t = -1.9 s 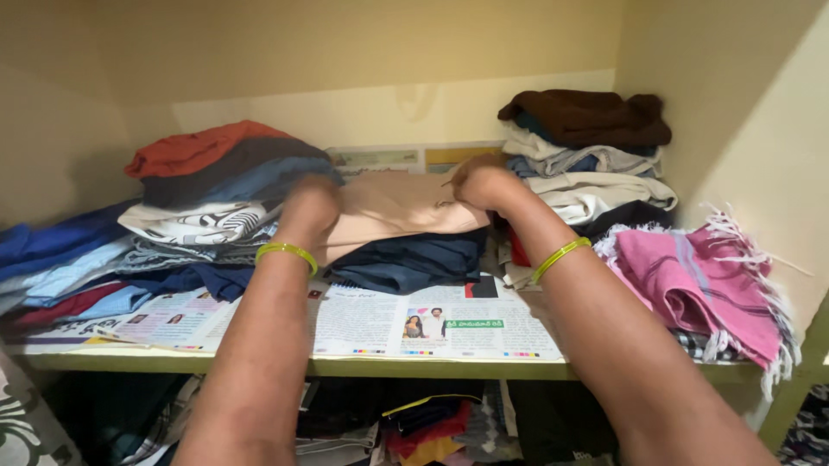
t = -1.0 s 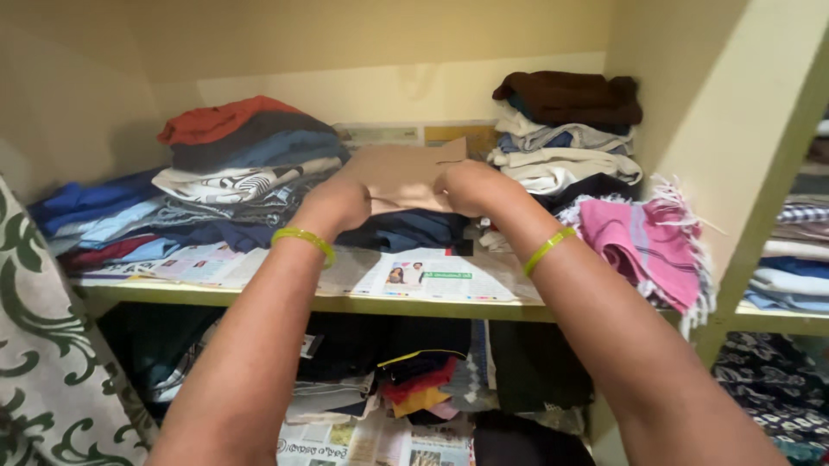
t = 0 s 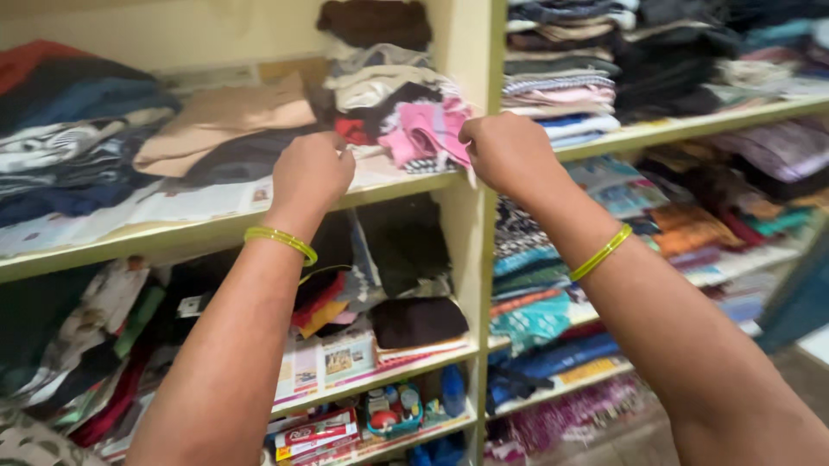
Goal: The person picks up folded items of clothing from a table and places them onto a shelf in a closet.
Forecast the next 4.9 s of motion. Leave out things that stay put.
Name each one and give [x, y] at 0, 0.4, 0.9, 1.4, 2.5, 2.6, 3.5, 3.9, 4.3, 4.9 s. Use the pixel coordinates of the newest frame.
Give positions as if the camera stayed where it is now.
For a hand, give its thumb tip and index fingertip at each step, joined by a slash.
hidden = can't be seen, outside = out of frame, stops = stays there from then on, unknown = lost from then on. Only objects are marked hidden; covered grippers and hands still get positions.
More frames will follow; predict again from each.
left hand: [347, 153]/[343, 150] [468, 190]/[461, 191] outside outside unknown
right hand: [471, 147]/[465, 143] [606, 205]/[604, 193] outside unknown

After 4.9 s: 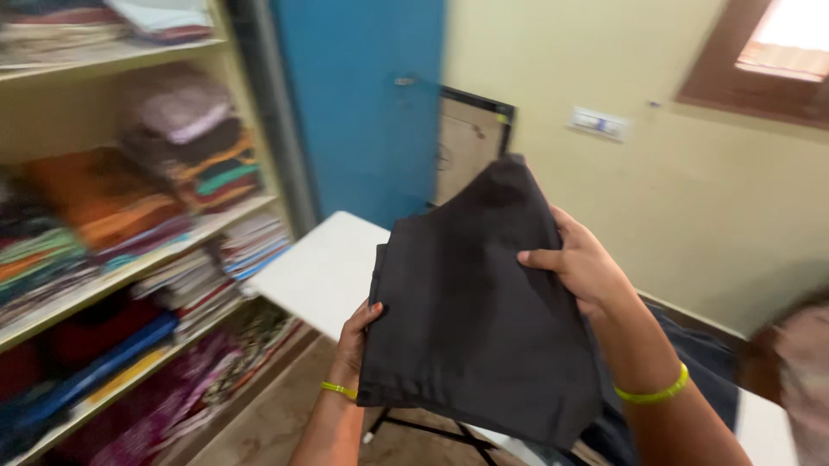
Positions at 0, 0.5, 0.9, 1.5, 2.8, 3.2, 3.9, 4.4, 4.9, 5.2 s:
charcoal grey folded trousers: [473, 311] [150, 406] outside outside hidden hidden outside hidden hidden hidden
left hand: [381, 301]/[402, 285] [4, 444]/[26, 396] outside outside unknown
right hand: [519, 256]/[517, 210] [196, 342]/[209, 289] outside outside unknown

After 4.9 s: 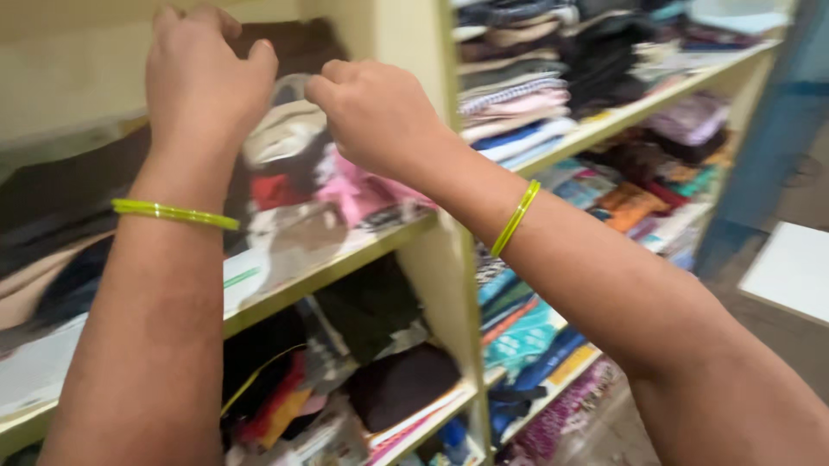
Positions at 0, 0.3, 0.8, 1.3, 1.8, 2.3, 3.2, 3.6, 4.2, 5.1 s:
left hand: [263, 49]/[228, 36] [492, 66]/[465, 58] outside outside outside outside outside outside outside outside
right hand: [340, 108]/[326, 101] [599, 108]/[599, 98] outside unknown

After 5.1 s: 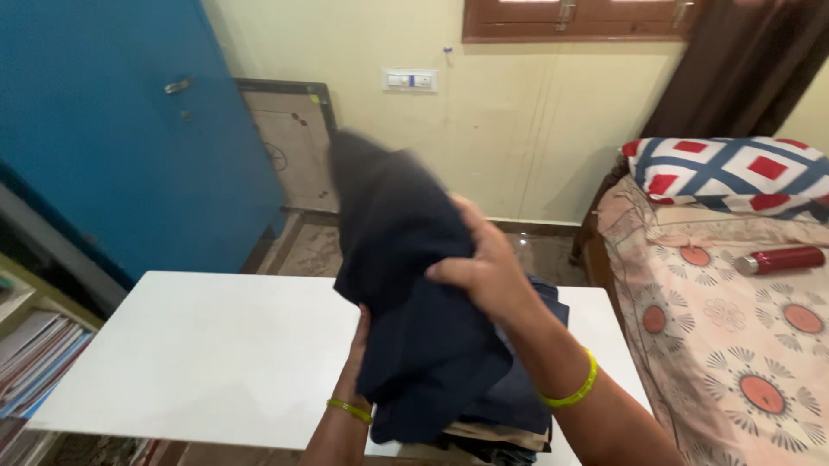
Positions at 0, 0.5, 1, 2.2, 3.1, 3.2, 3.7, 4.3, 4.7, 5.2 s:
dark navy folded trousers: [414, 291] [453, 327] [450, 325] [126, 431] hidden hidden hidden hidden hidden hidden
left hand: [370, 302]/[411, 298] [405, 313]/[414, 319] [405, 329]/[412, 326] [38, 455]/[75, 428] unknown
right hand: [441, 276]/[436, 205] [506, 308]/[506, 309] [489, 323]/[496, 313] [167, 376]/[182, 347] outside unknown

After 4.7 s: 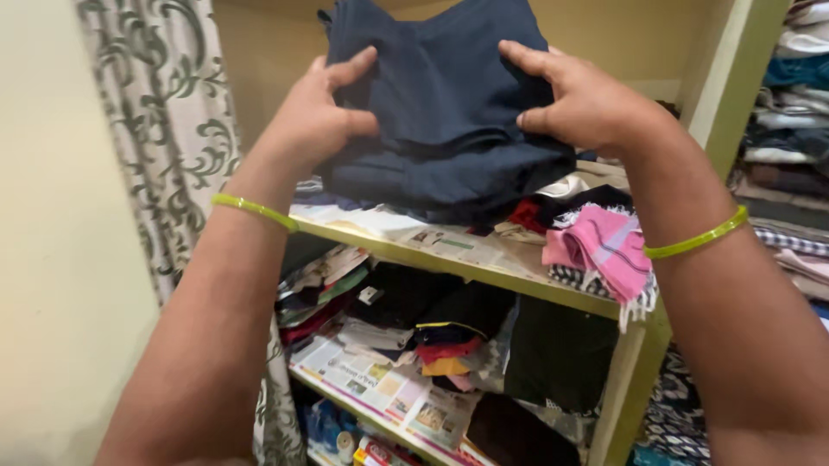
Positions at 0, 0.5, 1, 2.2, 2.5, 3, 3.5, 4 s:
dark navy folded trousers: [443, 110] [433, 98] [466, 152] [433, 152] [433, 152] hidden hidden hidden
left hand: [371, 126]/[372, 48] [396, 91]/[401, 57] [432, 161]/[432, 164] [416, 133]/[412, 126] [501, 110]/[489, 114] outside unknown
right hand: [519, 126]/[500, 48] [516, 98]/[509, 63] [511, 159]/[524, 158] [491, 179]/[488, 173] [562, 232]/[567, 222] unknown

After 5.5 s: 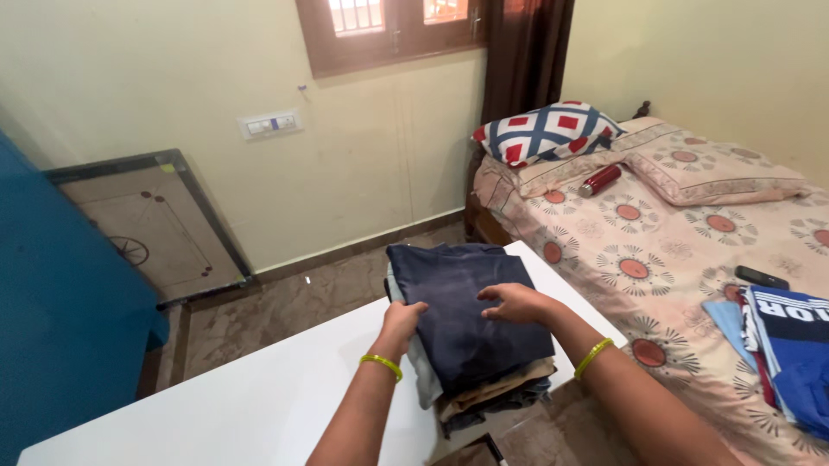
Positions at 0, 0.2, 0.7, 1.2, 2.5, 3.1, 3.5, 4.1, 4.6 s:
shiny slate blue folded trousers: [469, 308] [471, 297] [476, 248] [467, 257] outside hidden hidden hidden hidden
left hand: [426, 305]/[423, 308] [431, 294]/[429, 292] [449, 258]/[450, 260] [450, 227]/[449, 227] unknown
right hand: [485, 315]/[479, 296] [477, 302]/[474, 280] [460, 288]/[459, 290] [460, 282]/[446, 283] outside unknown

